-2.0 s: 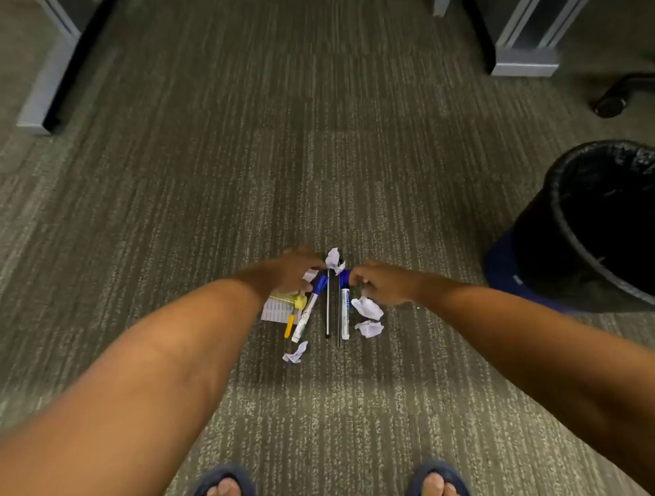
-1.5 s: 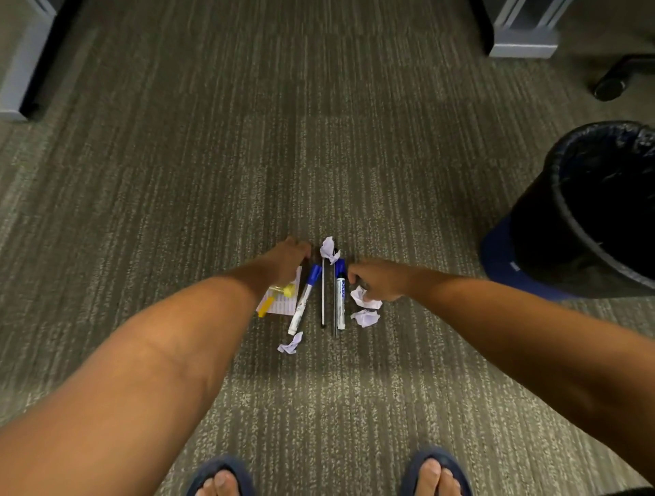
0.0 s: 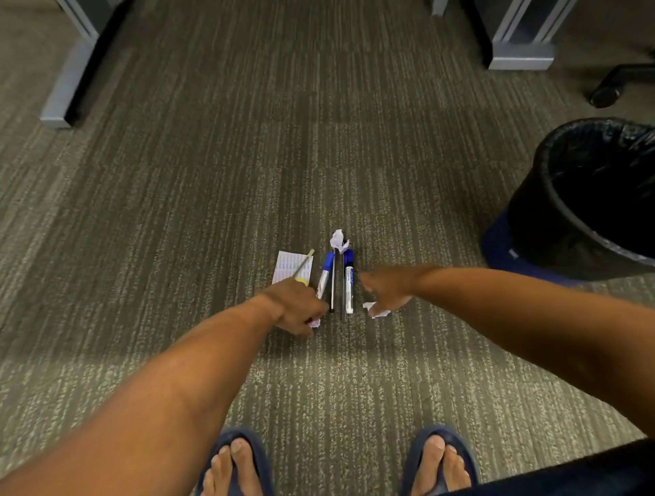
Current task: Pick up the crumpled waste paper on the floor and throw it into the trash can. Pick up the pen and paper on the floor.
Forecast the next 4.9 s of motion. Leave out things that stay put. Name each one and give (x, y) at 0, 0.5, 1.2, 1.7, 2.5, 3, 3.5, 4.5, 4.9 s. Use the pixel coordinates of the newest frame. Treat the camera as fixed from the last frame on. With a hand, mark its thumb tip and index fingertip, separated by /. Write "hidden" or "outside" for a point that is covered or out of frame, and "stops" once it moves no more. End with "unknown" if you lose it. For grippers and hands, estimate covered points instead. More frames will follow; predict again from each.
crumpled white paper: (376, 309) (383, 292) (403, 243) (408, 241) (598, 129) outside hidden hidden hidden
crumpled white paper: (314, 322) (328, 294) hidden hidden hidden hidden hidden hidden hidden
crumpled white paper: (339, 240) (339, 240) (344, 239) (345, 228) (446, 159) (618, 172) hidden hidden hidden
left hand: (312, 332)/(311, 316) (325, 286)/(321, 291) (365, 256)/(345, 229) (343, 231)/(342, 233) (462, 119)/(469, 138) outside/(608, 115) (535, 83)/(523, 104) (314, 243)/(314, 250) (333, 275)/(320, 269)
right hand: (369, 315)/(367, 287) (385, 294)/(384, 291) (390, 245)/(394, 256) (394, 248)/(405, 256) (618, 104)/(608, 118) outside outside (367, 238)/(378, 245) (349, 254)/(367, 263)

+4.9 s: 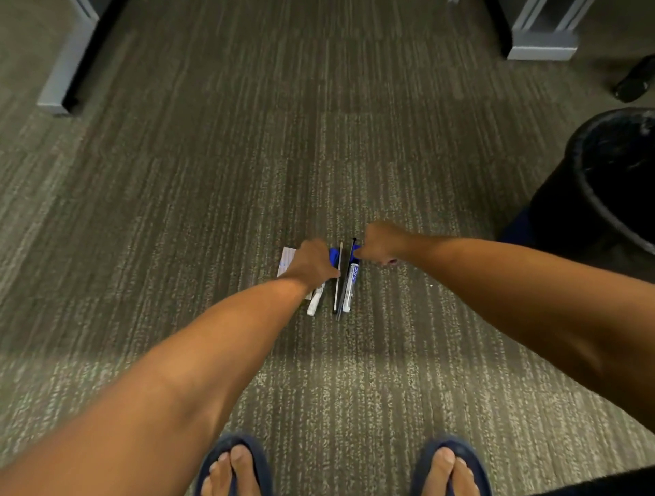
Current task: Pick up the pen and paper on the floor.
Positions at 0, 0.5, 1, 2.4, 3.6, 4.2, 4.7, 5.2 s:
white marker with bright blue cap: (320, 289) (318, 279) (291, 221) (282, 243) (282, 240) (292, 246) (282, 213) (284, 77)
white marker with dark blue cap: (351, 281) (352, 278) (360, 240) (347, 232) (348, 221) (359, 222) (367, 204) (389, 79)
black and silver pencil: (338, 278) (338, 278) (338, 278) (338, 278) (341, 209) (349, 208) (357, 188) (380, 57)
thin dark pen: (346, 280) (346, 280) (346, 280) (384, 282) (394, 275) (410, 279) (421, 266) (426, 173)
slim yellow pen: (295, 287) (295, 287) (295, 287) (291, 245) (280, 234) (299, 241) (280, 205) (275, 65)
clear tube with yellow cap: (297, 294) (297, 294) (297, 294) (297, 294) (282, 249) (295, 256) (283, 223) (283, 105)
small printed paper sheet: (288, 262) (288, 262) (288, 262) (288, 262) (288, 262) (302, 273) (296, 248) (313, 135)
left hand: (340, 274)/(326, 267) (321, 261)/(322, 261) (295, 234)/(292, 236) (292, 260)/(286, 260) (294, 259)/(275, 259) (297, 273)/(283, 262) (287, 242)/(280, 235) (293, 121)/(290, 114)
right hand: (357, 252)/(376, 262) (351, 271)/(362, 281) (358, 255)/(367, 267) (347, 252)/(353, 251) (353, 240)/(357, 236) (361, 239)/(365, 238) (369, 223)/(371, 225) (373, 91)/(379, 123)

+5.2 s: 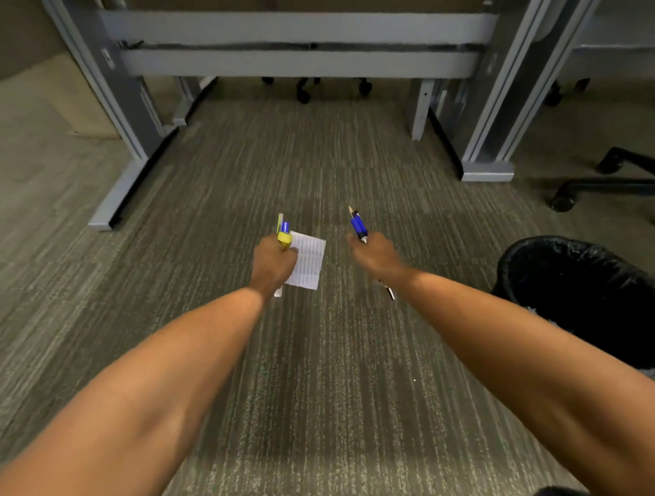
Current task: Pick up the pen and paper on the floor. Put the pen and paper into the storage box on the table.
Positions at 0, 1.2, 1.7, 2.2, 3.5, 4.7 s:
white marker with dark blue cap: (359, 227) hidden hidden hidden outside outside
thin dark pen: (390, 292) hidden hidden hidden hidden outside

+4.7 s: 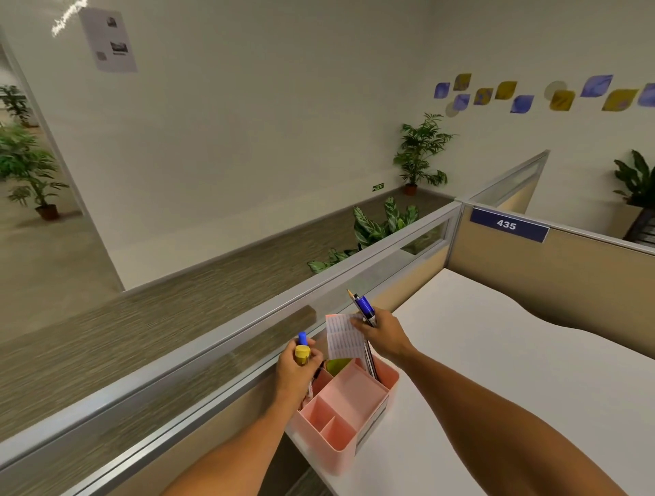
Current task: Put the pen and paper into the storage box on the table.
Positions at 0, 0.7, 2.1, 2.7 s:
white marker with bright blue cap: (302, 340) (326, 367) (335, 369) (335, 369)
white marker with dark blue cap: (366, 308) (351, 309) (378, 316) (382, 315)
black and silver pencil: (354, 299) (339, 300) (368, 307) (368, 353)
thin dark pen: (359, 300) (345, 301) (372, 313) (371, 352)
clear tube with yellow cap: (302, 354) (297, 354) (314, 396) (314, 396)
small printed paper sheet: (345, 337) (340, 338) (347, 355) (347, 355)
left hand: (323, 356)/(313, 343) (322, 355)/(315, 347) (314, 361)/(314, 360) (309, 353)/(313, 359)
right hand: (352, 317)/(353, 324) (348, 318)/(347, 322) (364, 321)/(358, 321) (367, 316)/(361, 313)

